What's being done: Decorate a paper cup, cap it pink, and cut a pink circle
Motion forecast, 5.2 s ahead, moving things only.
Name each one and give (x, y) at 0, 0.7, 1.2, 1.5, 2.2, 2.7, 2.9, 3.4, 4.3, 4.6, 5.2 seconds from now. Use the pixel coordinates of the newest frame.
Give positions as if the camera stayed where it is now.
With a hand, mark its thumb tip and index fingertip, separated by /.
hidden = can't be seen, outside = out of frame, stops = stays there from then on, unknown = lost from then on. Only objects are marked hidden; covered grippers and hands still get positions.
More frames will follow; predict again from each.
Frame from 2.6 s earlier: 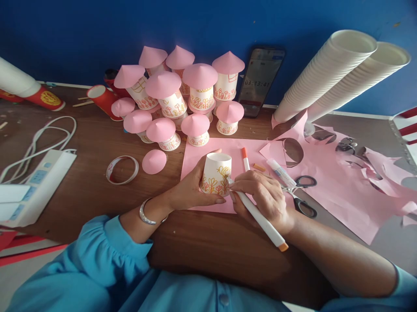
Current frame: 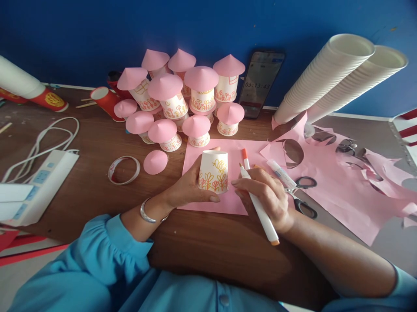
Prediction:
white marker with orange end: (259, 205) (256, 215) (256, 206) (257, 197) (256, 213) stops
left hand: (220, 200)/(218, 149) (223, 200)/(220, 149) (224, 201)/(220, 149) (224, 203)/(219, 151) (229, 204)/(223, 152) (228, 205)/(223, 152) (228, 205)/(223, 152) (228, 204)/(223, 150) (229, 203)/(222, 148) (223, 201)/(220, 148) (221, 199)/(220, 148)
right hand: (239, 190)/(232, 185) (235, 195)/(234, 193) (236, 194)/(230, 189) (238, 189)/(231, 179) (236, 196)/(233, 192) stops

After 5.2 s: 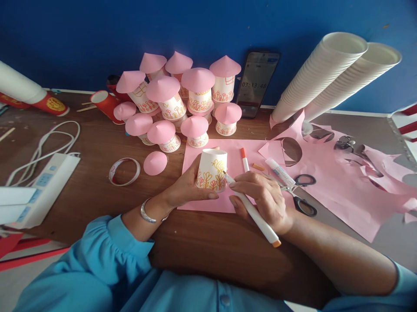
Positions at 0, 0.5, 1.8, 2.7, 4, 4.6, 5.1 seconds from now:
white paper cup with flower drawings: (212, 171) (213, 172) (214, 173) (215, 170) (224, 182) (222, 181) (205, 172)
white marker with orange end: (251, 210) (252, 210) (247, 181) (246, 175) (253, 177) (244, 204) (234, 226)
left hand: (219, 197)/(218, 148) (223, 200)/(221, 150) (209, 198)/(220, 161) (221, 193)/(212, 153) (221, 196)/(224, 159) (216, 182)/(218, 157) (196, 175)/(219, 158)
right hand: (232, 193)/(229, 191) (233, 193)/(231, 190) (223, 190)/(232, 159) (223, 185)/(232, 156) (231, 183)/(235, 164) (234, 197)/(226, 202) (216, 217)/(214, 228)

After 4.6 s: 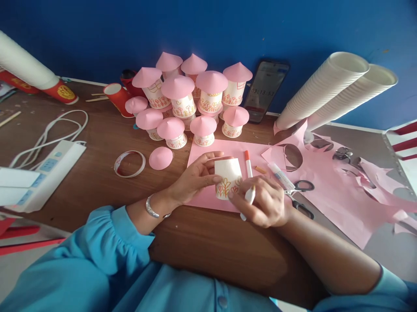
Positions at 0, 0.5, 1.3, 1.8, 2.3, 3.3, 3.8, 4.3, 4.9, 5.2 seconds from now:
white paper cup with flower drawings: (228, 179) (213, 169) (213, 168) (215, 165) (216, 167) (219, 170) (222, 175) stops
white marker with orange end: (248, 201) (237, 223) (243, 200) (246, 185) (254, 199) (259, 208) (261, 217) (255, 214) stops
left hand: (223, 179)/(224, 156) (205, 171)/(226, 157) (217, 176)/(222, 164) (223, 178)/(222, 160) (232, 186)/(218, 158) (232, 186)/(225, 165) (235, 192)/(227, 169) stops
right hand: (239, 195)/(231, 198) (220, 213)/(218, 223) (233, 195)/(223, 194) (233, 182)/(228, 172) (241, 193)/(237, 173) (242, 192)/(239, 188) (241, 194)/(238, 193) (239, 192)/(235, 191) stops

